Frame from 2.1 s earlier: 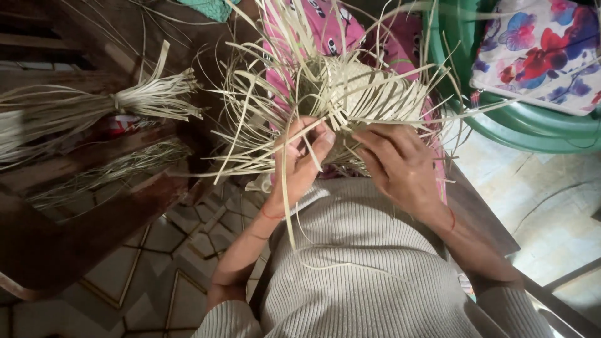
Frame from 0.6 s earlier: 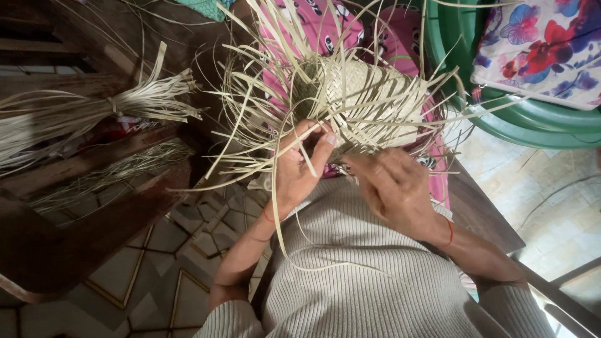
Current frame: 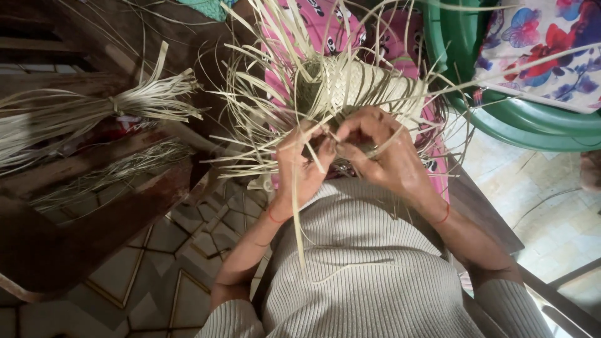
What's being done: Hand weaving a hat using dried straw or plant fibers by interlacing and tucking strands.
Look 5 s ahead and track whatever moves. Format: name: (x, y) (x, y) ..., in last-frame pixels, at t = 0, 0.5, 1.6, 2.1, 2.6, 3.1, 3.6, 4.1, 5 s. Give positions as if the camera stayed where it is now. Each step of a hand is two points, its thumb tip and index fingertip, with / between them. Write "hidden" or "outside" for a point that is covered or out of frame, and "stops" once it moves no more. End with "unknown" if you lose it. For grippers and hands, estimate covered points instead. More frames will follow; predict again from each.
left hand: (339, 139)/(338, 134) (331, 131)/(336, 144) (333, 144)/(331, 141) (329, 148)/(332, 139) (333, 147)/(335, 143) (339, 149)/(342, 147) (345, 147)/(343, 138) (336, 141)/(338, 144) (336, 145)/(337, 146)
right hand: (342, 146)/(343, 135) (367, 197)/(373, 192) (381, 192)/(375, 175) (342, 190)/(340, 185) (465, 217)/(449, 216) (385, 193)/(385, 176) (400, 176)/(386, 179) (360, 140)/(350, 133) (354, 166)/(350, 157)

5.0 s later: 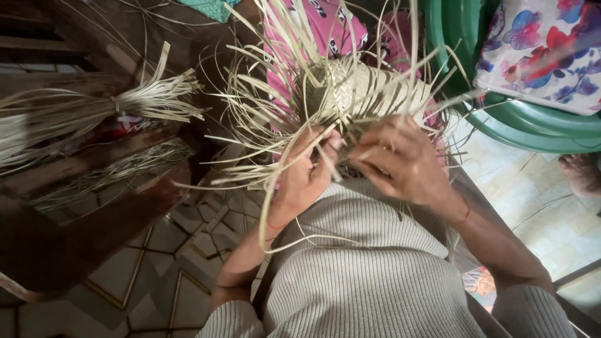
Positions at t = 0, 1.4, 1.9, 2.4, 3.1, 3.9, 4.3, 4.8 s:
left hand: (337, 146)/(338, 147) (339, 142)/(341, 138) (347, 151)/(346, 134) (337, 149)/(338, 143) (342, 138)/(342, 145) (343, 133)/(343, 136) stops
right hand: (355, 166)/(351, 158) (360, 158)/(361, 152) (359, 144)/(353, 148) (367, 151)/(362, 140) (359, 157)/(360, 156) (357, 152)/(359, 147) (359, 151)/(361, 146) (358, 146)/(364, 143)

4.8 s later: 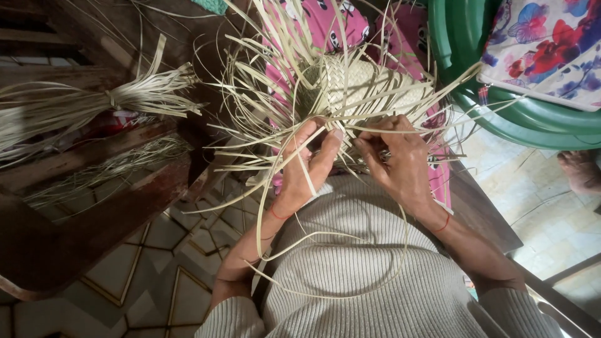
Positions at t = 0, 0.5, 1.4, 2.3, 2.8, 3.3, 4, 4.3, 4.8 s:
left hand: (342, 129)/(344, 131) (339, 135)/(341, 130) (338, 131)/(340, 135) (330, 128)/(329, 148) (328, 136)/(328, 144) (321, 150)/(325, 151) (326, 162)/(326, 147) (331, 155)/(324, 142) (330, 148)/(327, 141)
right hand: (360, 142)/(365, 139) (388, 154)/(393, 174) (373, 180)/(362, 171) (337, 198)/(323, 186) (333, 185)/(326, 174) (339, 176)/(343, 171) (360, 148)/(365, 142) (357, 125)/(364, 116) (371, 139)/(372, 137)

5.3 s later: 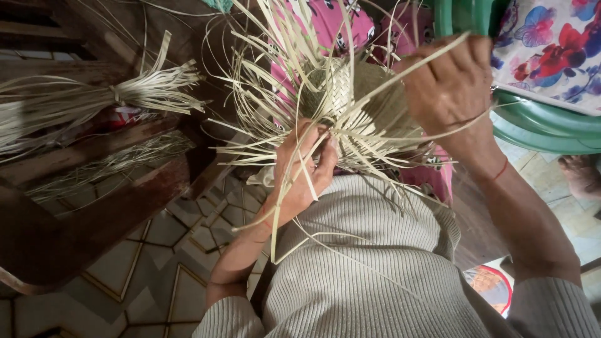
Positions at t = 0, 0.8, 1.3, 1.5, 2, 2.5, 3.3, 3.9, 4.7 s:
left hand: (317, 138)/(322, 133) (330, 154)/(331, 147) (331, 154)/(333, 146) (333, 154)/(338, 145) (337, 144)/(342, 141) (340, 136)/(342, 142) (338, 136)/(341, 138) (344, 135)/(349, 140) (354, 135)/(346, 142)
right hand: (407, 58)/(406, 66) (341, 150)/(336, 147) (347, 150)/(338, 145) (349, 148)/(343, 145) (349, 170)/(350, 168) (391, 156)/(386, 139) (470, 204)/(434, 193) (358, 179)/(351, 194) (335, 200)/(336, 217)

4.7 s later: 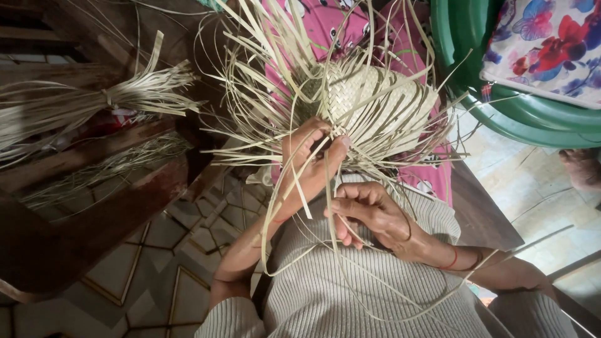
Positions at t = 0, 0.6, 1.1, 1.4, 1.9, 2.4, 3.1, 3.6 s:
left hand: (347, 136)/(339, 143) (340, 142)/(337, 141) (333, 146)/(332, 151) (338, 144)/(333, 151) (352, 140)/(342, 145) (347, 145)/(343, 146) (344, 144)/(340, 151) (341, 146)/(341, 148)
right hand: (330, 202)/(331, 219) (327, 208)/(330, 223) (322, 210)/(324, 228) (326, 209)/(329, 225) (337, 184)/(334, 192) (337, 172)/(332, 181) (343, 174)/(329, 183) (359, 184)/(353, 173)

